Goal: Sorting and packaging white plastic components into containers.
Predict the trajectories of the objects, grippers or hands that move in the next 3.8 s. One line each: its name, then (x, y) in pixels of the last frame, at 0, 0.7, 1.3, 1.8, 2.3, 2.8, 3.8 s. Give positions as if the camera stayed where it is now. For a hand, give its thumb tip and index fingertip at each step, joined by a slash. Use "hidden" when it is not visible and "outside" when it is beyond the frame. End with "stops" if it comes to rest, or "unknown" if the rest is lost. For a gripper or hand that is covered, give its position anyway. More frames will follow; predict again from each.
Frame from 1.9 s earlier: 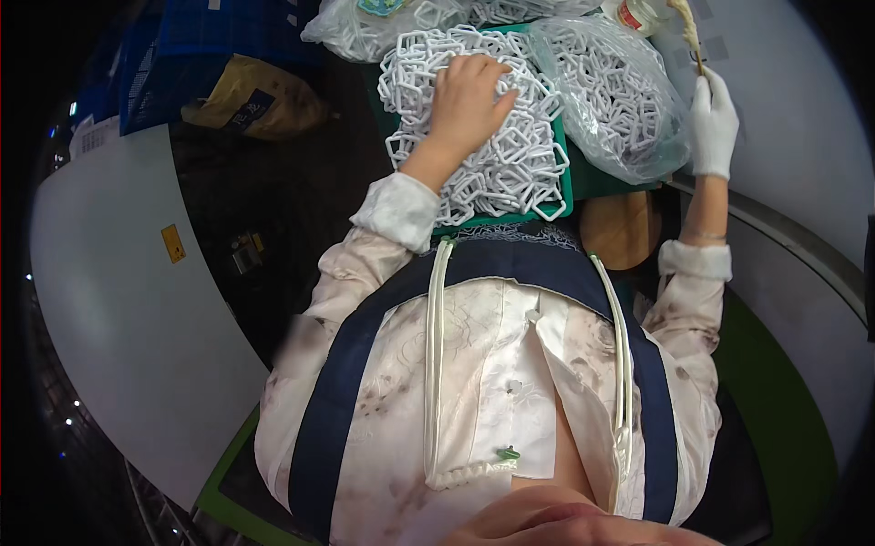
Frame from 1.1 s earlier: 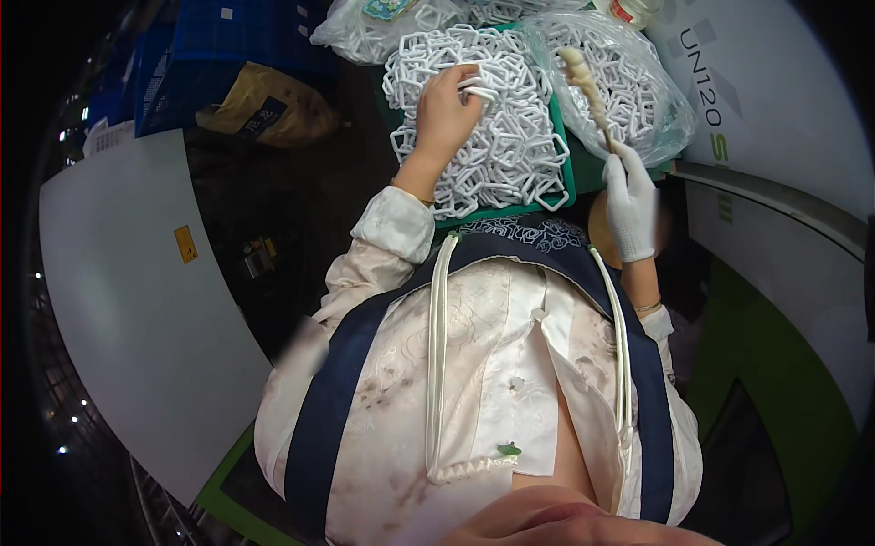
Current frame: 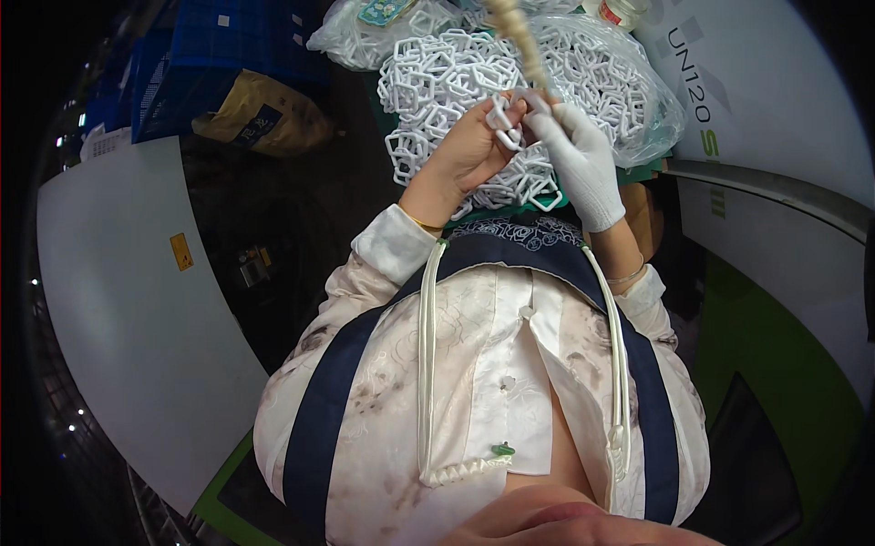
tool with cream wrapped handle: (526, 48) (582, 46) (590, 100) (689, 133) (681, 125) (666, 107) (631, 93)
bunch of white plastic rings: (509, 119) (521, 114) (474, 49) hidden hidden hidden hidden
left hand: (519, 103)/(538, 98) (512, 108)/(527, 96) (461, 50)/(470, 28) (586, 164)/(589, 150) (590, 92)/(596, 66) (479, 83)/(499, 67) (458, 83)/(468, 72)
right hand: (536, 120)/(530, 119) (569, 112)/(571, 106) (602, 158)/(589, 167) (673, 178)/(656, 178) (667, 174)/(649, 173) (658, 160)/(640, 160) (632, 147)/(611, 148)

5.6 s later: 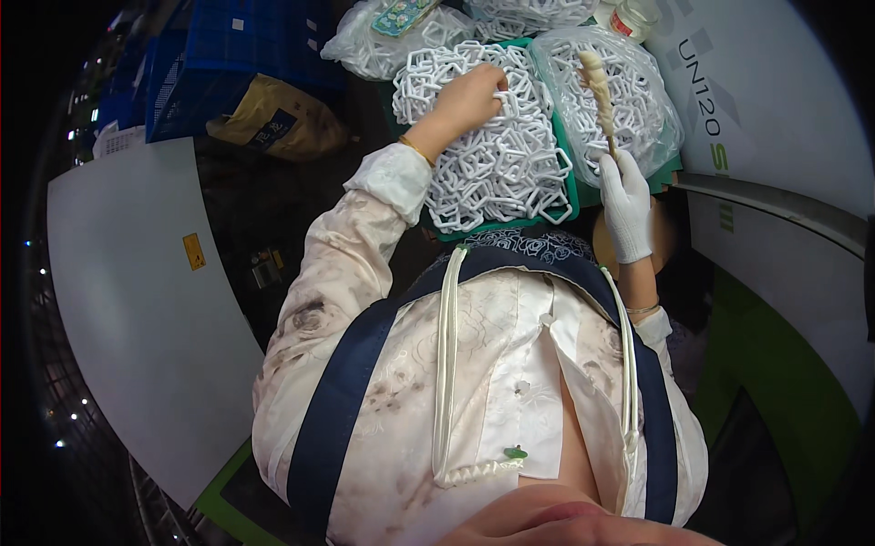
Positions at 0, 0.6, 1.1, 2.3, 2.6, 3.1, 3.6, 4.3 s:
tool with cream wrapped handle: (603, 102) (558, 105) (519, 92) (637, 79) (550, 94) (551, 93) (550, 118) (692, 146)
bunch of white plastic rings: (502, 90) (522, 90) (531, 141) (554, 132) (558, 131) (558, 135) (546, 125) hidden
left hand: (498, 97)/(502, 84) (529, 97)/(533, 84) (544, 114)/(569, 105) (554, 120)/(577, 105) (551, 116)/(572, 100) (544, 123)/(579, 116) (548, 119)/(563, 92) (583, 93)/(594, 62)
right hand: (606, 157)/(594, 157) (585, 161)/(573, 159) (565, 155)/(559, 140) (590, 141)/(608, 135) (552, 163)/(564, 154) (546, 170)/(552, 162) (594, 165)/(590, 165) (678, 182)/(680, 179)

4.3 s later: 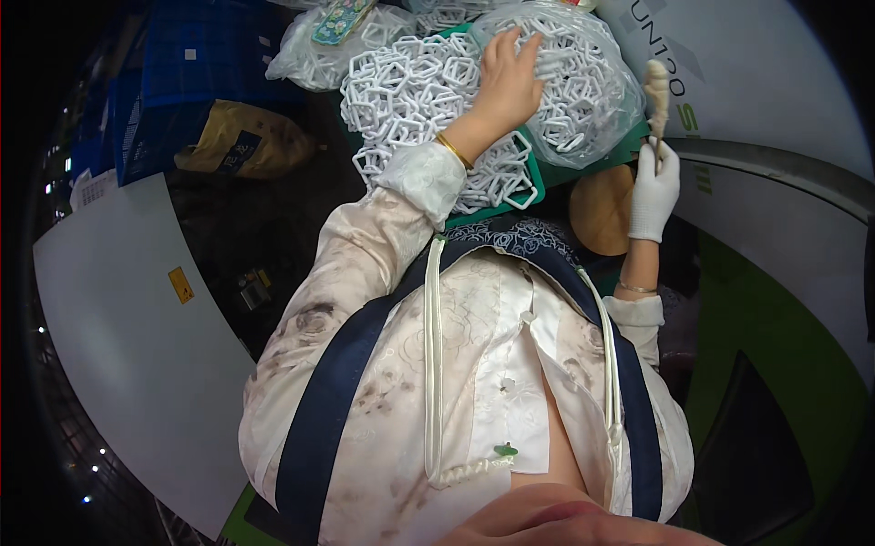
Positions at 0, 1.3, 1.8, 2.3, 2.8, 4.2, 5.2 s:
tool with cream wrapped handle: (659, 106) (687, 79) (696, 74) (668, 72) (602, 5) (617, 111) (649, 47)
clear plastic bag of white rings: (565, 85) (572, 73) (559, 75) (553, 67) (559, 66) (559, 82) (569, 69)
left hand: (532, 65)/(538, 31) (518, 15)/(525, 28) outside outside (492, 19)/(504, 22) (558, 86)/(576, 71) (573, 67)/(580, 46)
right hand: (648, 145)/(650, 142) (658, 107)/(657, 107) (663, 100)/(644, 107) (668, 109)/(669, 107) (622, 53)/(632, 48) (617, 152)/(609, 158) (652, 84)/(656, 92)

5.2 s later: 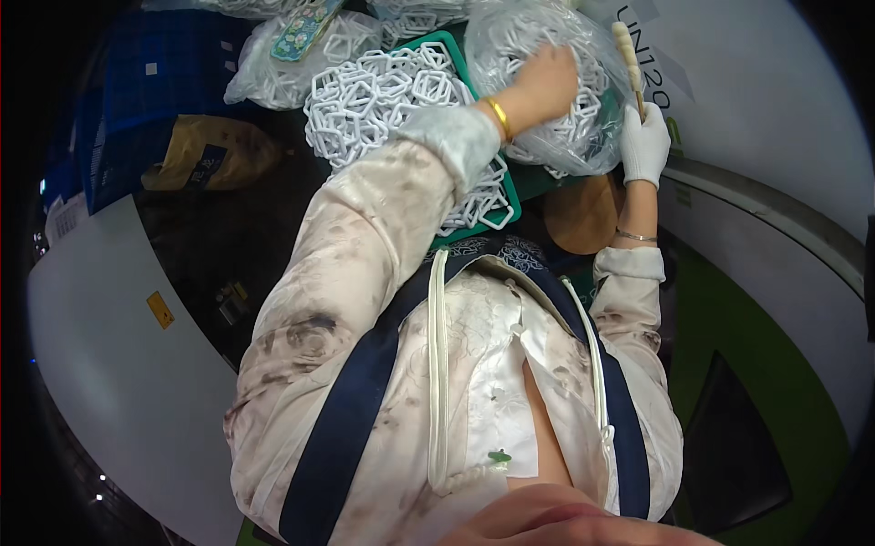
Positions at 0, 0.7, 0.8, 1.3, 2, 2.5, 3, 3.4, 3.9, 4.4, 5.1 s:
tool with cream wrapped handle: (630, 64) (566, 101) (583, 96) (602, 107) (576, 113) (569, 111) (512, 102) (564, 106) (555, 114) (546, 109) (543, 84)
bunch of white plastic rings: hidden hidden hidden hidden (417, 54) (432, 50) (496, 124) (470, 89) (442, 55) (482, 99) (517, 129)
left hand: (551, 85)/(557, 62) (532, 169)/(536, 144) (531, 166)/(536, 142) (292, 108)/(295, 95) (403, 59)/(415, 49) (428, 56)/(430, 42) (480, 115)/(496, 103) (429, 44)/(431, 39) (433, 55)/(435, 46) (480, 101)/(492, 83) (515, 124)/(529, 110)
right hand: (631, 103)/(635, 109) (601, 126)/(604, 130) (607, 122)/(611, 130) (626, 149)/(622, 147) (605, 157)/(604, 153) (600, 157)/(597, 153) (547, 153)/(539, 151) (584, 159)/(574, 160) (577, 163)/(570, 164) (547, 159)/(542, 158) (555, 155)/(549, 144)

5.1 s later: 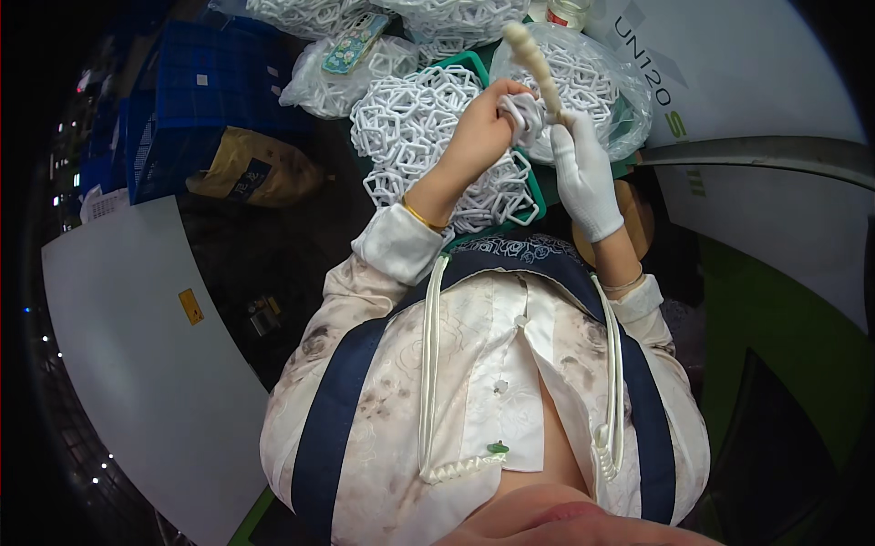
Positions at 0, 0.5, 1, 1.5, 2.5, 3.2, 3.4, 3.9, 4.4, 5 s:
tool with cream wrapped handle: (539, 71) (555, 83) (526, 77) (523, 132) (591, 80) (637, 105) (649, 111) (647, 123) (632, 119) (585, 113)
bunch of white plastic rings: (522, 116) (516, 125) (514, 128) (500, 105) (516, 118) (485, 46) hidden hidden hidden hidden
left hand: (521, 114)/(534, 101) (531, 105)/(552, 96) (514, 116)/(541, 105) (498, 96)/(525, 83) (522, 118)/(536, 89) (500, 46)/(488, 9) (531, 92)/(538, 54) (460, 130)/(465, 111) (493, 159)/(495, 136) (456, 118)/(461, 104)
right hand: (556, 132)/(552, 127) (556, 144)/(556, 138) (540, 134)/(556, 123) (570, 163)/(567, 175) (570, 139)/(575, 140) (634, 159)/(625, 164) (650, 163)/(633, 166) (644, 170)/(631, 173) (634, 167)/(621, 171) (599, 160)/(591, 165)

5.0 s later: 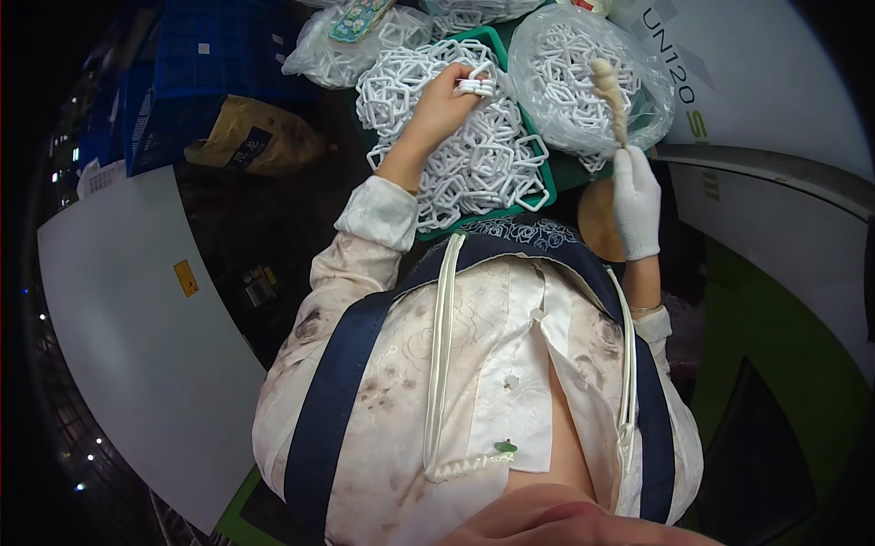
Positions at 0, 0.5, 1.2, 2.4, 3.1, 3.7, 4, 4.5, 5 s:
tool with cream wrapped handle: (612, 102) (587, 69) (548, 86) (586, 52) (692, 103) (678, 117) (670, 115) (664, 115) (658, 114)
bunch of white plastic rings: (477, 83) (525, 95) (538, 99) (551, 103) (581, 53) hidden hidden hidden hidden
left hand: (474, 93)/(481, 80) (522, 99)/(533, 80) (543, 85)/(555, 78) (555, 96)/(577, 84) (557, 65)/(562, 27) (506, 171)/(520, 145) (522, 161)/(532, 140) (466, 72)/(471, 57) (480, 68)/(484, 57)
right hand: (622, 153)/(613, 156) (558, 139)/(565, 122) (572, 139)/(573, 133) (571, 122)/(595, 111) (678, 154)/(667, 153) (669, 163)/(656, 163) (664, 163)/(650, 162) (658, 162)/(647, 162) (654, 162)/(641, 163)

